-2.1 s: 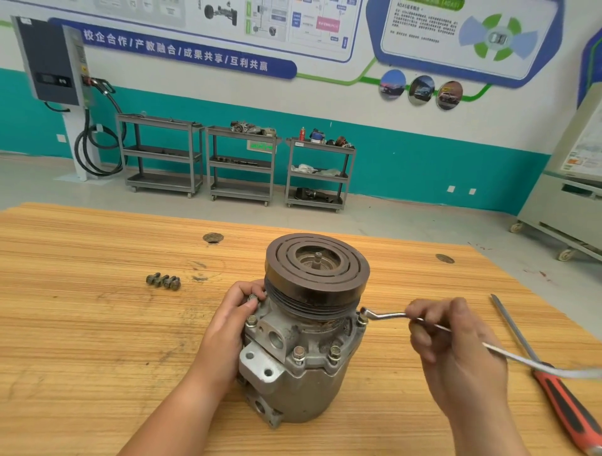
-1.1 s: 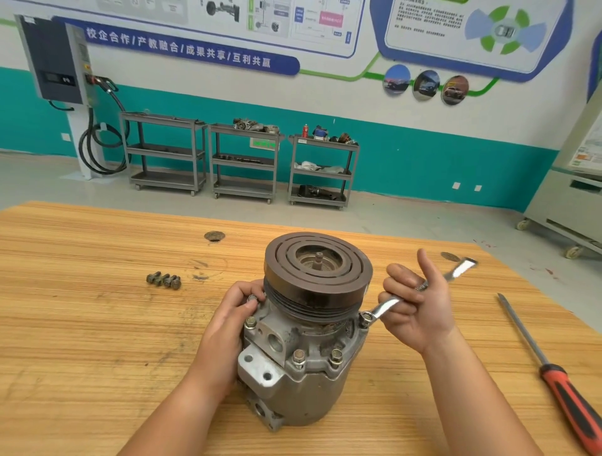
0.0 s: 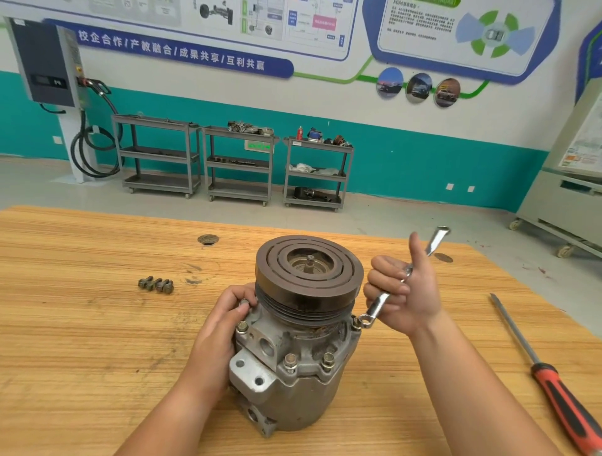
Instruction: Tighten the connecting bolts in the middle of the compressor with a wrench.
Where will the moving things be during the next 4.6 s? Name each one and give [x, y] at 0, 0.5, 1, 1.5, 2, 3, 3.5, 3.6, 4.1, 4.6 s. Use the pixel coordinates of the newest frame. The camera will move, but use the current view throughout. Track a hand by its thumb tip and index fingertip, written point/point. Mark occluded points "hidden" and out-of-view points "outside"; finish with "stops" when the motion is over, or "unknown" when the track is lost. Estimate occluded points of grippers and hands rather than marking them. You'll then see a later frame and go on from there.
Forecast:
silver offset ring wrench: [405, 275] [389, 273] [419, 377] [460, 310] [397, 276] [384, 385] [438, 277] [418, 272] [389, 276] [404, 281]
right hand: [406, 230]/[394, 275] [380, 235]/[384, 273] [410, 320]/[395, 367] [470, 260]/[440, 310] [391, 238]/[390, 278] [356, 363]/[362, 385] [443, 234]/[438, 286] [414, 232]/[417, 279] [364, 244]/[375, 277] [387, 242]/[398, 284]

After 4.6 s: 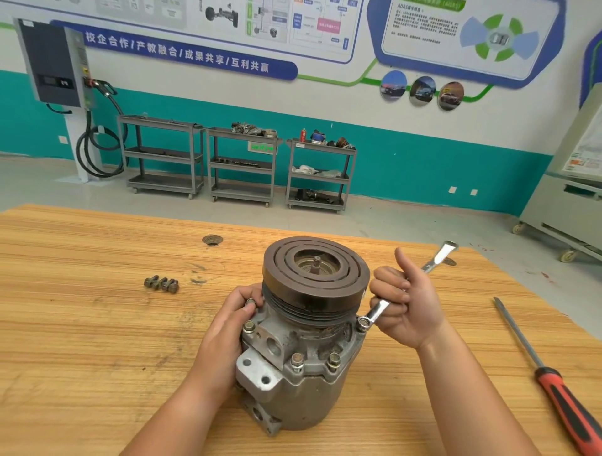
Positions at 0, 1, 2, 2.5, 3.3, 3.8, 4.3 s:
silver offset ring wrench: [408, 283] [443, 295] [449, 368] [444, 366] [394, 276] [394, 381] [465, 330]
right hand: [392, 245]/[403, 286] [465, 254]/[438, 296] [469, 311]/[426, 349] [445, 318]/[426, 348] [382, 240]/[390, 282] [387, 336]/[363, 367] [463, 283]/[462, 328]

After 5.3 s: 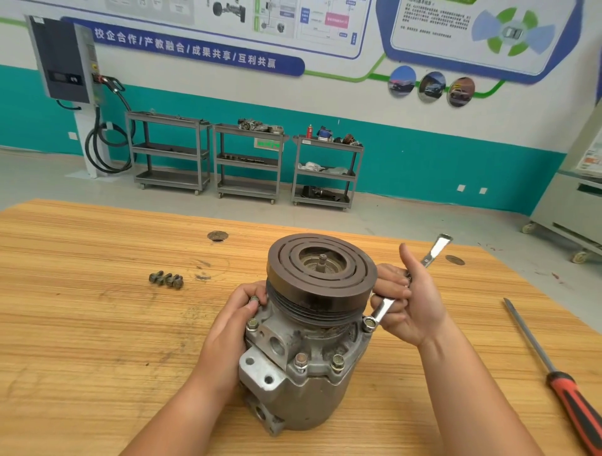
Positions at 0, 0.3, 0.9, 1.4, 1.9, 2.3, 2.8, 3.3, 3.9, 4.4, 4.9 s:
silver offset ring wrench: [408, 277] [460, 367] [488, 354] [403, 277] [426, 385] [491, 348] [403, 269] [399, 274] [419, 385] [480, 323] [395, 270]
right hand: [398, 240]/[403, 282] [464, 307]/[441, 348] [512, 299]/[469, 350] [387, 239]/[393, 278] [440, 330]/[404, 373] [518, 291]/[469, 340] [369, 244]/[388, 275] [374, 252]/[396, 279] [415, 336]/[384, 364] [498, 265]/[462, 322] [380, 237]/[389, 278]

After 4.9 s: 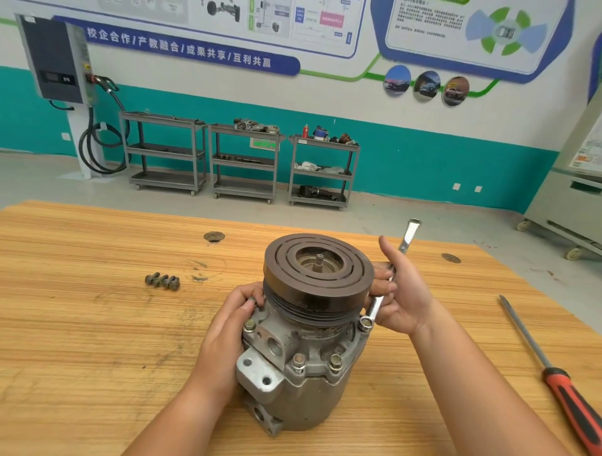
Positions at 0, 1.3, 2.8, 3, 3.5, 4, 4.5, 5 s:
silver offset ring wrench: [391, 269] [394, 270] [402, 277] [414, 291] [360, 384] [447, 306] [411, 276] [425, 302]
right hand: [377, 236]/[386, 277] [379, 240]/[392, 279] [390, 242]/[397, 283] [405, 255]/[409, 294] [311, 373]/[348, 362] [452, 266]/[437, 304] [396, 244]/[409, 287] [406, 262]/[420, 304]

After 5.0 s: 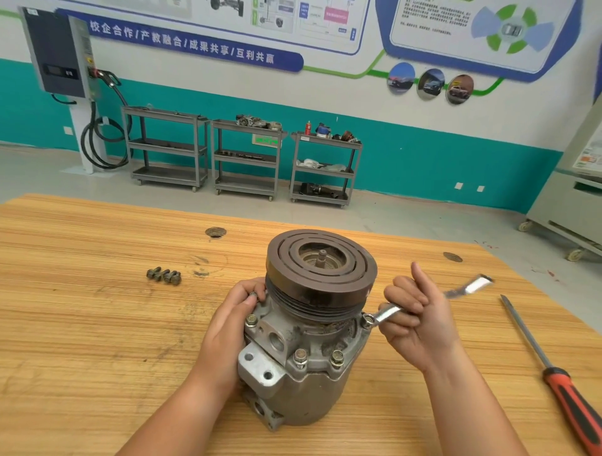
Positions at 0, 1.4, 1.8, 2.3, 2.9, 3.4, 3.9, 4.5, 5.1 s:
silver offset ring wrench: [427, 300] [404, 273] [439, 376] [483, 322] [399, 267] [453, 342] [472, 392] [425, 287] [400, 408]
left hand: [255, 295]/[268, 299] [256, 296]/[269, 300] [256, 296]/[269, 300] [257, 296]/[270, 299] [256, 298]/[268, 300] [255, 299]/[269, 295] [252, 306]/[265, 316] [252, 311]/[264, 315] [265, 309]/[270, 314]
right hand: [408, 260]/[423, 301] [390, 237]/[398, 281] [437, 316]/[412, 359] [492, 261]/[468, 322] [377, 240]/[392, 275] [448, 293]/[430, 335] [491, 357]/[451, 391] [399, 245]/[408, 297] [360, 396]/[359, 402]

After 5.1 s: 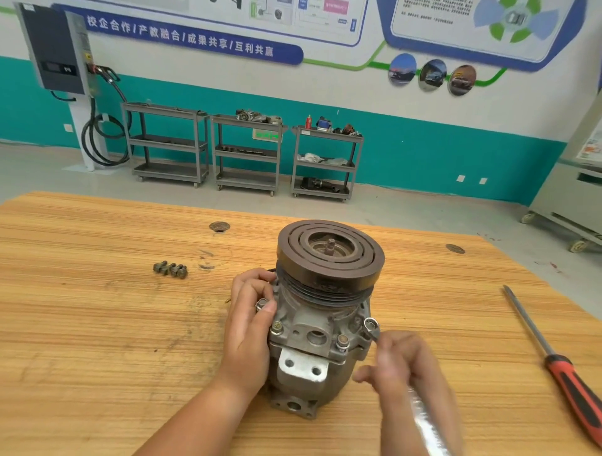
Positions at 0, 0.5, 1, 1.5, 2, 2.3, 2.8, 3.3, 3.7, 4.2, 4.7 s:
silver offset ring wrench: [406, 390] [467, 298] [422, 277] [422, 393] [425, 272] [430, 270] [455, 375] [475, 333] [421, 272] [408, 392] [474, 309]
left hand: [272, 299]/[277, 304] [277, 303]/[277, 274] [281, 307]/[284, 271] [306, 334]/[283, 272] [308, 335]/[281, 273] [309, 332]/[282, 273] [304, 344]/[281, 271] [306, 346]/[282, 269] [310, 345]/[281, 269] [304, 344]/[281, 270] [305, 343]/[281, 270]
right hand: [368, 379]/[366, 385] [481, 245]/[458, 308] [406, 230]/[414, 283] [397, 364]/[381, 398] [400, 233]/[413, 282] [406, 234]/[419, 285] [470, 310]/[421, 365] [497, 276]/[464, 341] [401, 238]/[414, 284] [379, 349]/[377, 378] [483, 252]/[457, 313]

